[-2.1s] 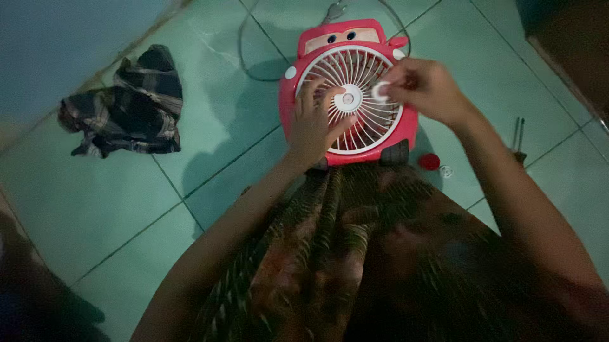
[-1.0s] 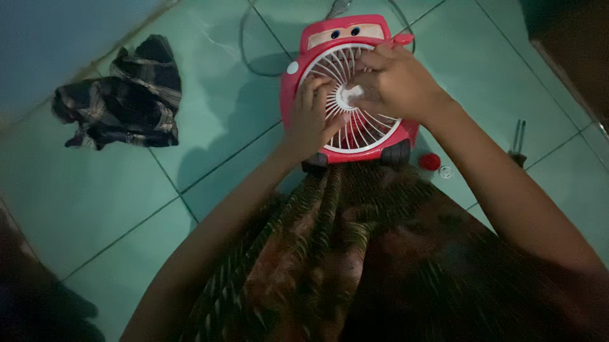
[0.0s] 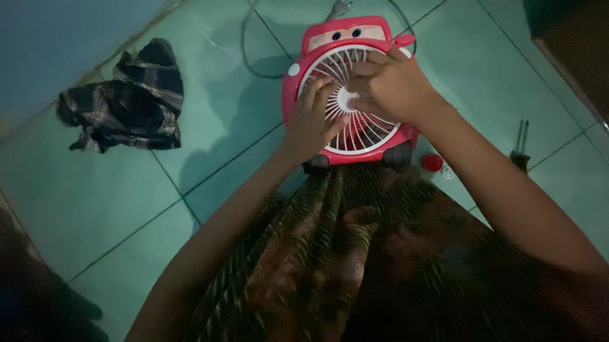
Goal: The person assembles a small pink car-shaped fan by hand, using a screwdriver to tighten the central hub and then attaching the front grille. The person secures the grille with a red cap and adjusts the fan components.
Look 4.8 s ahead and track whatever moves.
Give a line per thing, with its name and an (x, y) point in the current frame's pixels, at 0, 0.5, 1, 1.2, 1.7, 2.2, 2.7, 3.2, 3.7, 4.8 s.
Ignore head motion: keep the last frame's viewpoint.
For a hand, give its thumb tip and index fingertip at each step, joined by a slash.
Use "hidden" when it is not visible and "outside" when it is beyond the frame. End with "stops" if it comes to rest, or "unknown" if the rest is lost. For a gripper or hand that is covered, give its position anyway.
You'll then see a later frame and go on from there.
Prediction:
small clear ring washer: (448, 173) (448, 173) (448, 173) (448, 173) (448, 173) (453, 164) (477, 105) (366, 86) (349, 94) (354, 99)
left hand: (346, 120)/(335, 85) (346, 119)/(342, 91) (347, 118)/(340, 96) (348, 120)/(344, 92) (349, 120)/(349, 93) (351, 120)/(350, 93) (351, 122)/(348, 93) (348, 121)/(337, 88) (352, 123)/(331, 77) (350, 108)/(341, 91)
right hand: (355, 109)/(354, 91) (354, 109)/(353, 93) (351, 118)/(348, 100) (391, 107)/(389, 84) (469, 151)/(474, 147) (454, 171)/(457, 161) (472, 115)/(488, 106) (368, 98)/(370, 78) (354, 104)/(353, 86) (434, 177)/(448, 146)

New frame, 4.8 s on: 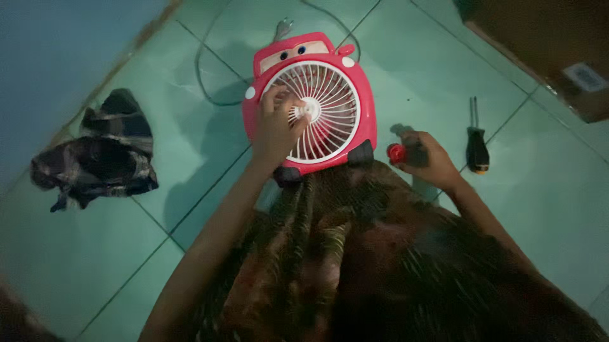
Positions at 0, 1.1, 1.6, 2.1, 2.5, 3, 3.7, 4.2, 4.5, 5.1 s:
red round cap: (397, 153) hidden (450, 140) (444, 137) (445, 130) (446, 136) (447, 146) stops
white plastic hub disc: (309, 110) (309, 113) (308, 109) (311, 112) (312, 113) (310, 112) (315, 112) (310, 114) (301, 116) (298, 116)
left hand: (307, 119)/(296, 105) (307, 121)/(298, 107) (308, 119)/(291, 82) (309, 121)/(298, 108) (310, 122)/(300, 107) (310, 121)/(301, 107) (314, 122)/(307, 104) (313, 124)/(300, 99) (312, 122)/(299, 103) (311, 122)/(299, 97)
right hand: (399, 169)/(405, 139) (428, 149)/(424, 132) (437, 149)/(450, 131) (442, 131)/(441, 125) (438, 128)/(441, 121) (410, 113)/(415, 107) (323, 91)/(318, 75) (307, 100)/(306, 88) (308, 113)/(306, 103) (309, 114)/(302, 102)

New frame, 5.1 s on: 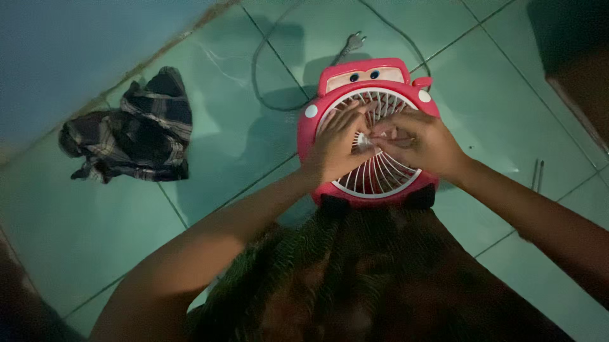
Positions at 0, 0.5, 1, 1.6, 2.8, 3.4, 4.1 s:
black and yellow screwdriver: (538, 179) (538, 179) (540, 201) (539, 203) (453, 117) (447, 116) (442, 115)
white plastic hub disc: (364, 142) (378, 139) (372, 136) stops
right hand: (380, 144)/(376, 130) (457, 121)/(459, 106) (520, 211)/(560, 200) (550, 211)/(555, 210) (444, 113)/(443, 123) (436, 116)/(439, 122) (427, 116)/(437, 114)

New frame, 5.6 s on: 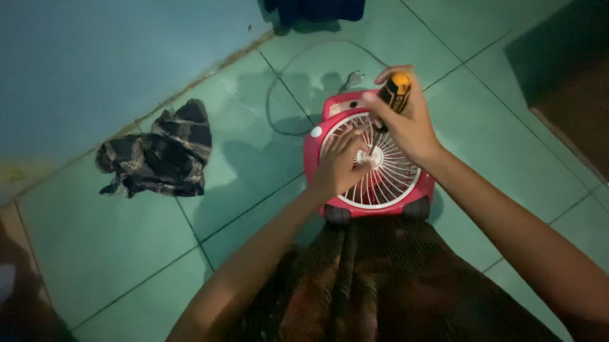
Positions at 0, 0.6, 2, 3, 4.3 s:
black and yellow screwdriver: (390, 103) (391, 118) (409, 138) (408, 137) (407, 147)
left hand: (372, 165)/(364, 149) (371, 166)/(365, 148) (374, 172)/(369, 155) (376, 175)/(367, 156) (378, 176)/(368, 153)
right hand: (370, 100)/(384, 84) (370, 118)/(396, 94) (389, 147)/(408, 117) (388, 138)/(413, 116) (390, 137)/(422, 125)

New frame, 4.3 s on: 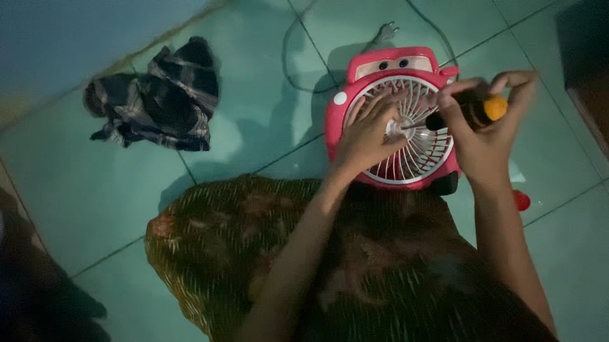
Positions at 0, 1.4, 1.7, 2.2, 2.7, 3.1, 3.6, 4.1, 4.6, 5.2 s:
black and yellow screwdriver: (462, 115) (460, 96) (459, 91) (445, 92) (426, 90) (441, 84) (450, 105) (444, 113) (454, 105) (451, 114)
white plastic hub disc: (402, 129) (410, 116) (410, 116) (408, 117) (403, 122) (405, 122) (404, 127) (403, 131) (407, 119) (407, 119)
left hand: (405, 141)/(398, 114) (406, 145)/(403, 96) (406, 145)/(403, 111) (406, 143)/(402, 106) (410, 143)/(399, 99) (403, 144)/(397, 117) (401, 152)/(397, 126) (405, 154)/(403, 129) (392, 133)/(360, 96) (372, 125)/(361, 95)
right hand: (441, 100)/(488, 88) (444, 84)/(467, 78) (439, 83)/(461, 72) (420, 86)/(442, 73) (397, 93)/(418, 72) (443, 88)/(441, 61) (422, 100)/(471, 77) (427, 122)/(457, 94) (474, 112)/(466, 91) (451, 120)/(459, 102)

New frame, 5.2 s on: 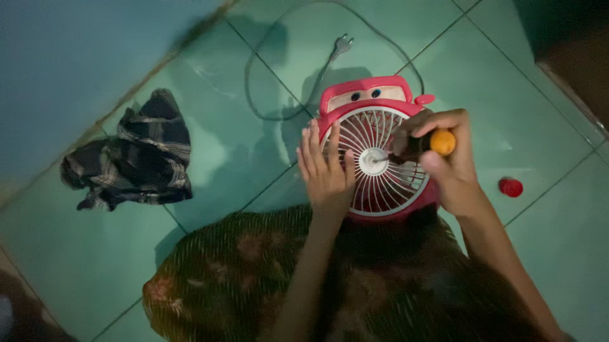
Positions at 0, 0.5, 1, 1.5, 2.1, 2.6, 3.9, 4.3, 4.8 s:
black and yellow screwdriver: (419, 147) (417, 148) (409, 143) (407, 147) (391, 140) (403, 135) (415, 134) (419, 139) (420, 141)
left hand: (348, 151)/(332, 124) (351, 154)/(349, 125) (350, 152)/(345, 127) (350, 155)/(347, 132) (351, 157)/(347, 130) (377, 168)/(372, 151) (377, 166)/(370, 150) (378, 168)/(369, 158) (376, 167)/(370, 156)
right hand: (420, 155)/(425, 132) (397, 147)/(432, 120) (411, 153)/(409, 121) (395, 160)/(415, 122) (378, 159)/(390, 119) (393, 149)/(411, 115) (406, 143)/(424, 110) (407, 151)/(431, 120) (408, 152)/(432, 121)

